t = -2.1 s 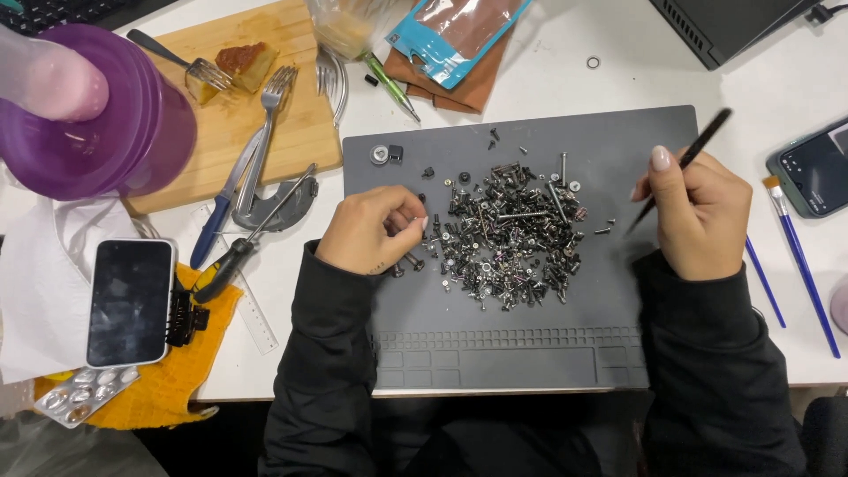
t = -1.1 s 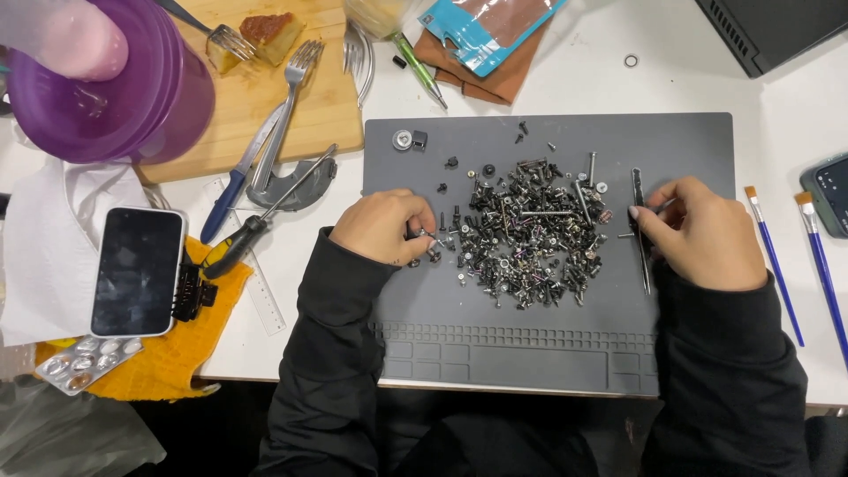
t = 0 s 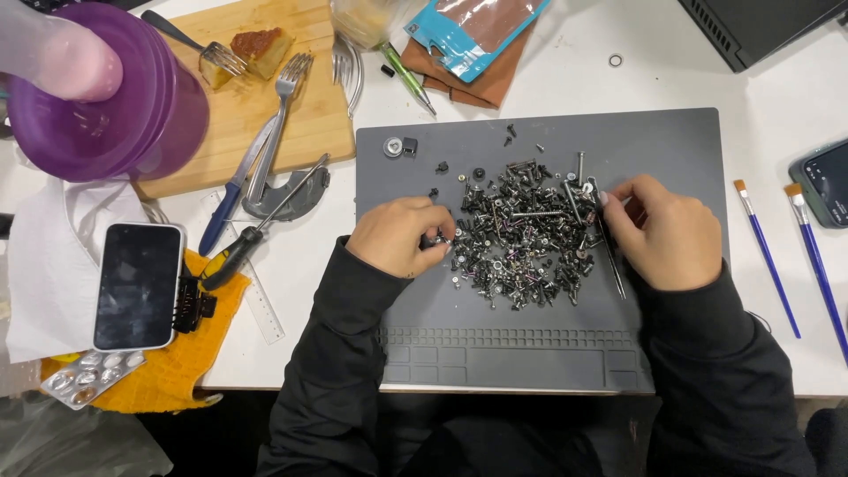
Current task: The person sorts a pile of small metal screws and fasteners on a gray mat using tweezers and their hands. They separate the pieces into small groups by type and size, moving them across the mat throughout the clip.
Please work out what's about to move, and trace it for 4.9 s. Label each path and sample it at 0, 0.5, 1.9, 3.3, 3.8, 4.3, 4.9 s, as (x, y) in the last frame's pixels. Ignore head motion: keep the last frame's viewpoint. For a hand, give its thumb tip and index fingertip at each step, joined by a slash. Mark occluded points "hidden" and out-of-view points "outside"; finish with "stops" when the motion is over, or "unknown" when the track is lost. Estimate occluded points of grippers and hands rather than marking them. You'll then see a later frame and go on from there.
round black fastener: hidden hidden hidden (528, 216) (657, 158) (675, 159) (661, 166)
left hand: (444, 246)/(445, 239) (535, 263)/(543, 254) (470, 193)/(490, 178) (523, 236)/(520, 205) (473, 228)/(477, 215) (476, 223)/(471, 225) (498, 222)/(487, 221)
right hand: (608, 200)/(619, 206) (520, 268)/(500, 246) (649, 169)/(663, 145) (543, 229)/(534, 221) (647, 170)/(662, 152) (678, 167)/(683, 156) (666, 175)/(668, 149)

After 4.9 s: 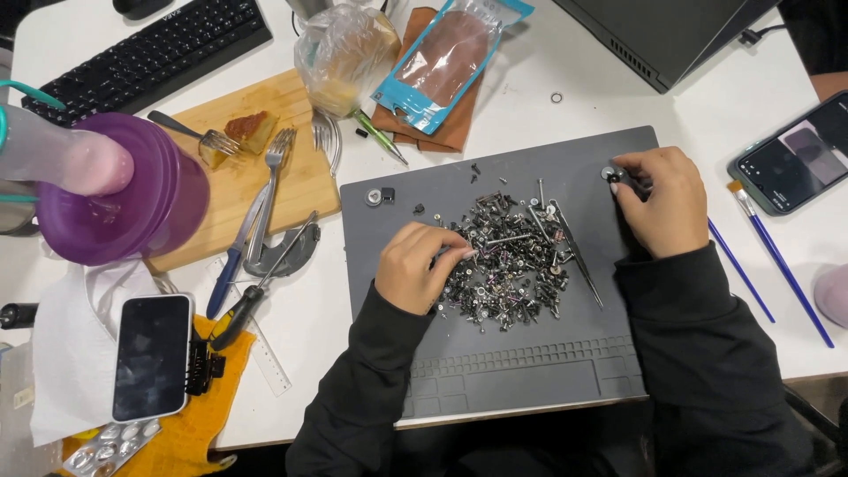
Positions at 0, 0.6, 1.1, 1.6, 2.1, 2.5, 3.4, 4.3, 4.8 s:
wide-headed shiny silver fastener: hidden (491, 248) (573, 202) (651, 159) (617, 168) (612, 165) hidden (609, 169) (609, 169)
long silver screw: (509, 240) (509, 240) (509, 240) (509, 240) (509, 240) (509, 240) (563, 180) hidden hidden
left hand: (470, 247)/(462, 248) (488, 253)/(491, 251) (501, 262)/(517, 252) (464, 240)/(471, 231) (447, 233)/(455, 229) (467, 243)/(469, 236) (453, 242)/(461, 227) (428, 233)/(437, 225) (444, 239)/(447, 233)
right hand: (621, 186)/(617, 163) (504, 267)/(489, 251) (499, 267)/(493, 271) (649, 165)/(642, 153) (644, 179)/(617, 158) (585, 172)/(594, 156) (564, 186)/(573, 178) (530, 219)/(541, 215) (530, 217)/(541, 215)

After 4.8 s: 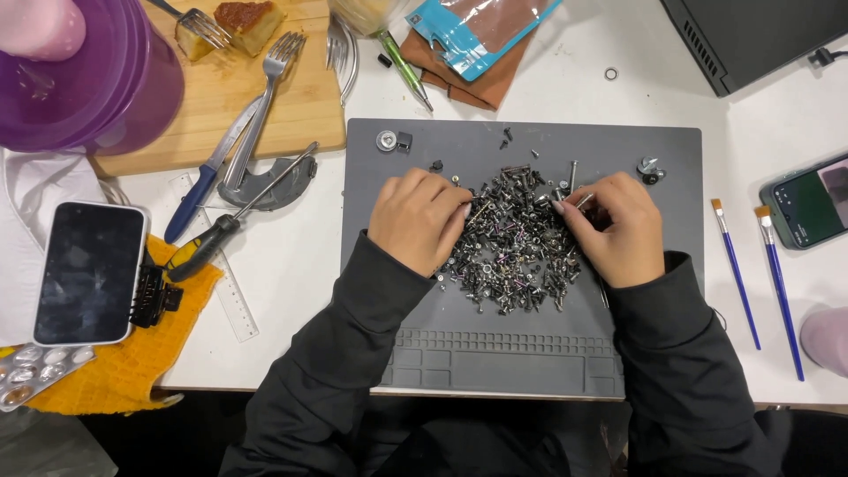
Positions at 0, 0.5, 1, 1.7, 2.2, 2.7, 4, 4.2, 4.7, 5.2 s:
long silver screw: hidden hidden hidden hidden hidden hidden hidden (561, 232) (643, 214) hidden
long silver screw: (559, 199) hidden hidden hidden hidden hidden hidden hidden (642, 219) hidden
left hand: (464, 207)/(467, 201) (470, 215)/(470, 206) (473, 214)/(471, 206) (474, 215)/(470, 207) (473, 217)/(471, 210) (465, 216)/(464, 210) (513, 232)/(500, 238) (525, 247)/(514, 248) (457, 189)/(444, 206) (435, 185)/(420, 236)
right hand: (557, 202)/(571, 201) (552, 215)/(565, 216) (579, 204)/(591, 195) (580, 190)/(573, 181) (609, 178)/(600, 152) (594, 191)/(597, 150) (557, 226)/(532, 220) (538, 233)/(519, 237) (639, 193)/(633, 203) (628, 190)/(594, 219)

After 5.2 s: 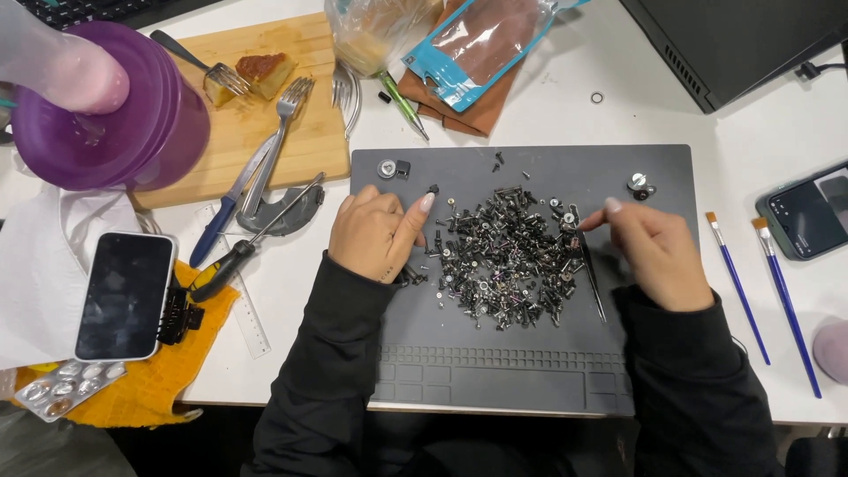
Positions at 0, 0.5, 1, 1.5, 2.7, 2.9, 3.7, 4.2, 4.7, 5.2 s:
bunch of dark bolts: (412, 276) (412, 276) (412, 276) (412, 276) (404, 276) (396, 278) (418, 246) (417, 256) (424, 245) (464, 252)
left hand: (427, 203)/(418, 251) (426, 211)/(432, 257) (434, 224)/(428, 251) (433, 219)/(425, 260) (385, 292)/(406, 270) (397, 302)/(398, 275) (431, 253)/(412, 250) (422, 262)/(406, 260) (435, 249)/(422, 248) (481, 255)/(473, 249)
right hand: (611, 202)/(583, 231) (571, 242)/(554, 259) (574, 239)/(553, 246) (556, 251)/(540, 271) (578, 237)/(560, 254) (577, 232)/(558, 250) (647, 193)/(605, 231) (597, 211)/(573, 227) (556, 239)/(548, 266) (568, 214)/(532, 246)

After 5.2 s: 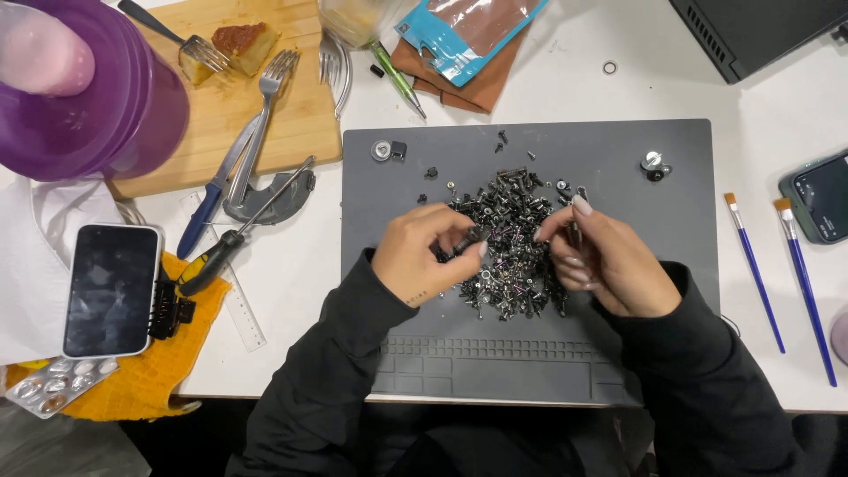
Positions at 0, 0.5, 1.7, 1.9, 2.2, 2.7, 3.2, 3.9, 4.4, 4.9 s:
long silver screw: hidden (538, 271) hidden hidden (646, 225) (640, 225) (637, 233) (633, 245) stops
long silver screw: hidden (547, 263) hidden hidden (658, 225) (650, 224) (650, 228) stops
bunch of dark bolts: (462, 242) (523, 274) (662, 213) (660, 217) (672, 231) stops
left hand: (481, 245)/(472, 238) (519, 273)/(529, 260) (485, 234)/(480, 234) (485, 236)/(484, 234) (485, 237)/(482, 235) (483, 236)/(479, 234) (478, 228)/(475, 223) (475, 225)/(481, 189) (479, 229)/(483, 184) (493, 234)/(487, 179)
right hand: (575, 199)/(535, 234) (554, 217)/(504, 245) (652, 219)/(659, 209) (648, 224)/(659, 209) (645, 237)/(662, 208) (644, 232)/(653, 209) (561, 225)/(559, 188) (476, 240)/(476, 210) (487, 243)/(487, 194) (485, 247)/(490, 190)

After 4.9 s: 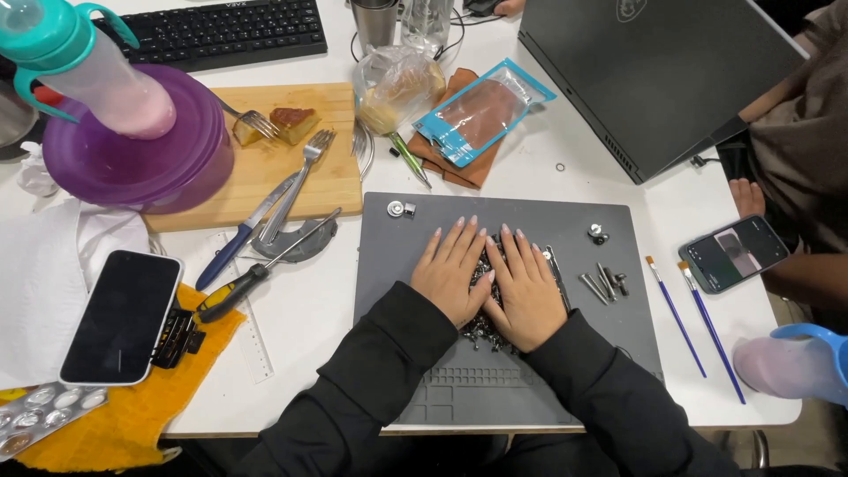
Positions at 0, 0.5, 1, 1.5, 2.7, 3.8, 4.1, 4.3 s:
black tweezers: (558, 276) (561, 280) (565, 284) (593, 254) (561, 279) (565, 253) (561, 259) (554, 258)
left hand: (491, 276)/(485, 233) (501, 289)/(495, 243) (524, 323)/(522, 260) (529, 341)/(530, 276) (449, 290)/(420, 279) (471, 282)/(467, 278) (448, 242)/(435, 259) (429, 233)/(417, 248)
right hand: (482, 289)/(487, 242) (505, 295)/(502, 246) (568, 312)/(581, 307) (563, 271)/(563, 274) (538, 289)/(536, 291) (544, 252)/(546, 262) (538, 259)/(536, 264) (537, 256)/(529, 256)

